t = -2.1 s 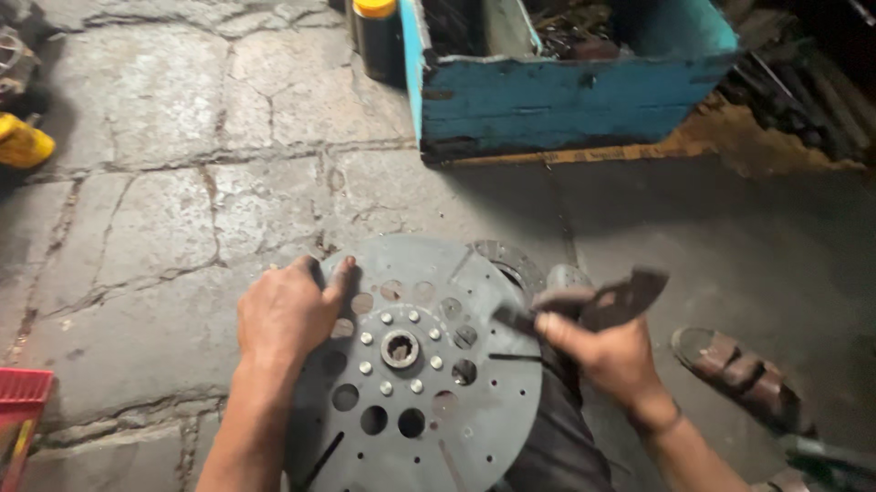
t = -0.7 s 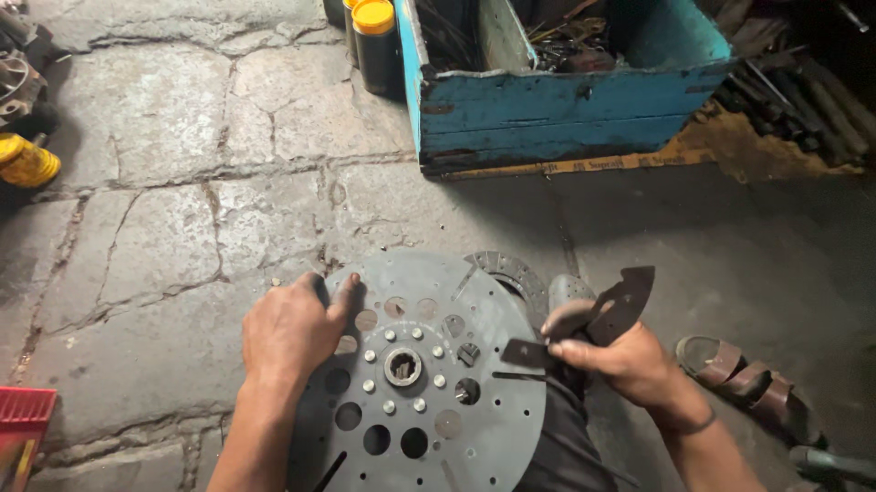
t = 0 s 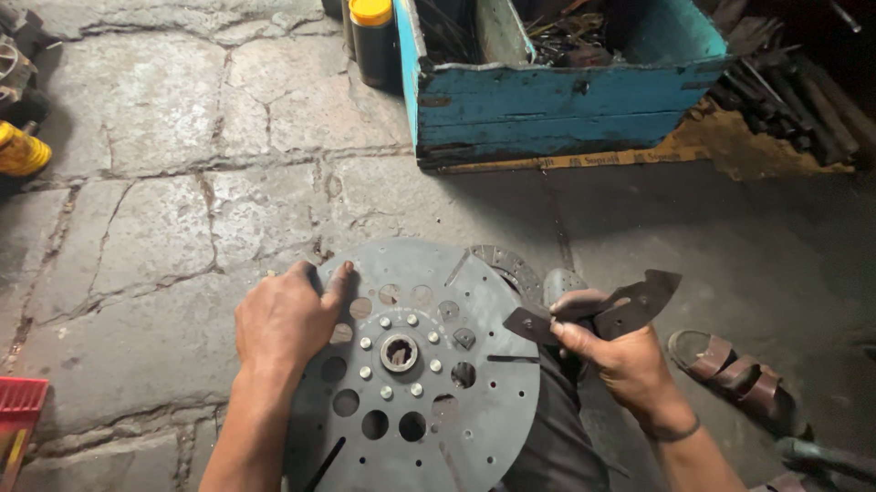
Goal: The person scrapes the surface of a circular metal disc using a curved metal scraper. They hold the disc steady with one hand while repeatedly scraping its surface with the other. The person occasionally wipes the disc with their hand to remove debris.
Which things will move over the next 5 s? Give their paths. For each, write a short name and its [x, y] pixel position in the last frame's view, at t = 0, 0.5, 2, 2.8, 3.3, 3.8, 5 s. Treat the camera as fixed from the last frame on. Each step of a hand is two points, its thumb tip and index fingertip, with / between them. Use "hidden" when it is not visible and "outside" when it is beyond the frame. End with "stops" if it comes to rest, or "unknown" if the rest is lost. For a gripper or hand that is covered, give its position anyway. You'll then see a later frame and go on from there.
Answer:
curved dark metal scraper: [609, 318] [606, 338] [597, 342] [582, 365] [636, 317] [614, 304] [624, 313]
right hand: [564, 336]/[561, 318] [552, 350]/[548, 337] [541, 340]/[544, 328] [524, 357]/[527, 342] [581, 322]/[587, 299] [578, 315]/[576, 312] [579, 338]/[586, 307]

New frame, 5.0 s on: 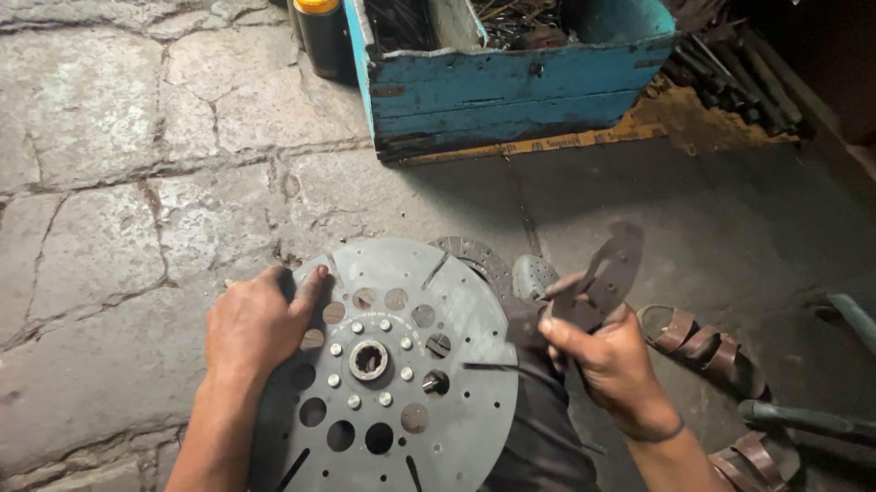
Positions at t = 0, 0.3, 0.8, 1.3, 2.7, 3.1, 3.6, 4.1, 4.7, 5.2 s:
gray perforated metal disc: [368, 361] [368, 361] [367, 364] [371, 363] [364, 378] stops
curved dark metal scraper: [589, 298] [592, 296] [593, 313] [594, 300] [569, 306] [551, 308] [557, 300] [562, 298] [572, 304] [572, 303]
left hand: [322, 274]/[286, 290] [322, 273]/[284, 291] [321, 277]/[284, 287] [322, 278]/[284, 290] [451, 401]/[409, 318] stops
right hand: [548, 326]/[553, 294] [550, 324]/[556, 296] [545, 337]/[552, 307] [555, 330]/[561, 303] [527, 335]/[530, 315] [522, 345]/[518, 316] [521, 331]/[520, 300] [522, 330]/[521, 298] [531, 338]/[534, 306] [533, 334]/[535, 301]

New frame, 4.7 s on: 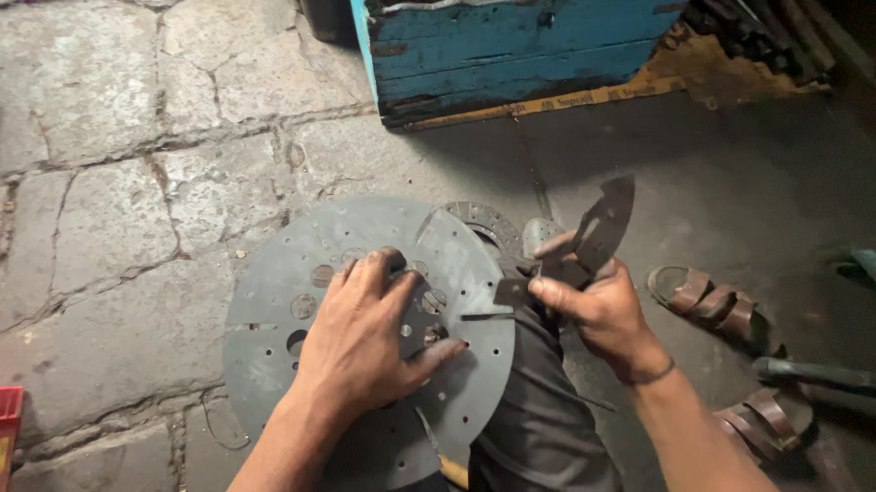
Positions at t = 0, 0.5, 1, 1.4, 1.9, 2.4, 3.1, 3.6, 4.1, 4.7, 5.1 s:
curved dark metal scraper: [580, 254] [580, 253] [580, 259] [570, 265] [563, 273] [576, 246] [570, 241] [572, 237] [578, 232] [562, 267] [560, 266]
right hand: [537, 290]/[541, 258] [540, 286]/[541, 253] [535, 290]/[538, 258] [525, 293]/[528, 265] [516, 303]/[514, 272] [536, 273]/[541, 251] [522, 268]/[528, 249] [518, 269]/[524, 251] [520, 264]/[525, 246] [500, 286]/[506, 265] [501, 284]/[504, 269]

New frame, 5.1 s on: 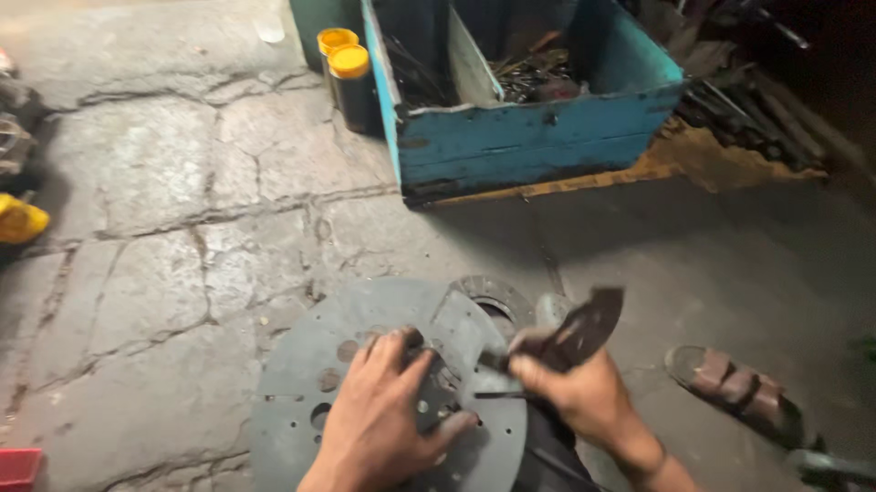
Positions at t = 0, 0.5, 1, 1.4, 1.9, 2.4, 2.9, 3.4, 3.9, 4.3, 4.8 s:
curved dark metal scraper: [567, 342] [562, 354] [555, 363] [560, 307] [559, 298] [557, 293] [551, 297] [534, 297] [518, 289] [519, 267] [521, 266]
right hand: [511, 358]/[514, 343] [503, 355]/[507, 340] [493, 358]/[495, 339] [505, 332]/[506, 329] [507, 323]/[509, 320] [506, 315]/[507, 309] [499, 314]/[501, 307] [483, 315]/[488, 306] [472, 310]/[478, 299] [474, 293]/[475, 290] [476, 292]/[477, 289]

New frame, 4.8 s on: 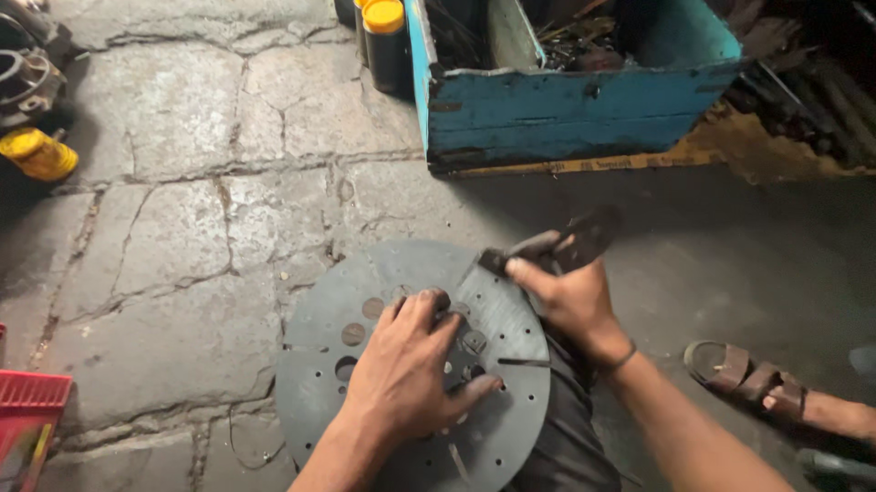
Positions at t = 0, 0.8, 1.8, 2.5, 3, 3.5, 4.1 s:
curved dark metal scraper: [561, 250] [554, 292] [557, 267] [563, 271] [566, 274] [578, 279] [583, 281]
right hand: [512, 274]/[512, 271] [497, 299]/[500, 282] [505, 289]/[510, 273] [508, 292]/[516, 274] [513, 298]/[520, 287] [527, 294]/[538, 277] [524, 295]/[532, 283]

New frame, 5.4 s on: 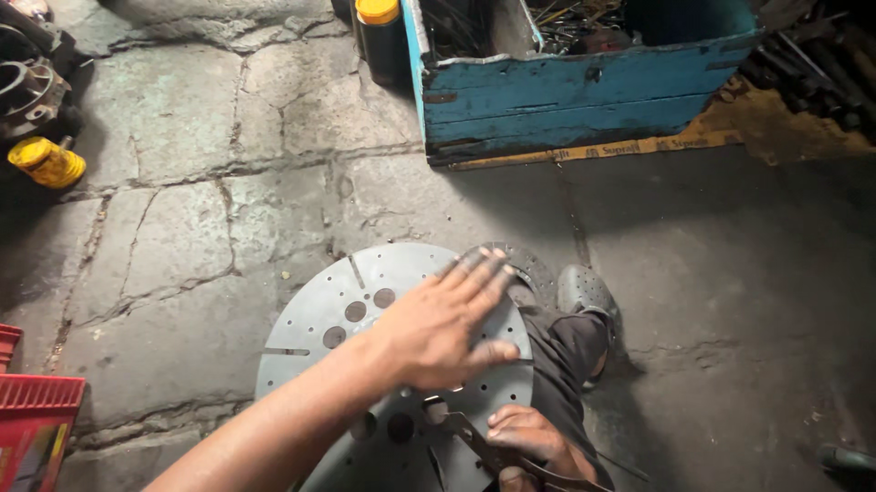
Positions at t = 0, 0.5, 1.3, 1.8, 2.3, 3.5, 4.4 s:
curved dark metal scraper: [517, 467] [513, 469] [508, 472] [518, 467] [509, 477] [559, 451] [626, 371]
left hand: [515, 350]/[504, 262] [397, 250]/[363, 207] [573, 347]/[574, 273] [391, 232]/[355, 192] [500, 277]/[484, 216] [377, 252]/[365, 260] [341, 237]/[339, 260]
right hand: [504, 460]/[505, 435] [492, 464]/[495, 435] [476, 465]/[480, 441] [482, 451]/[482, 429] [482, 462]/[485, 439] [503, 444]/[492, 423] [588, 366]/[572, 353]

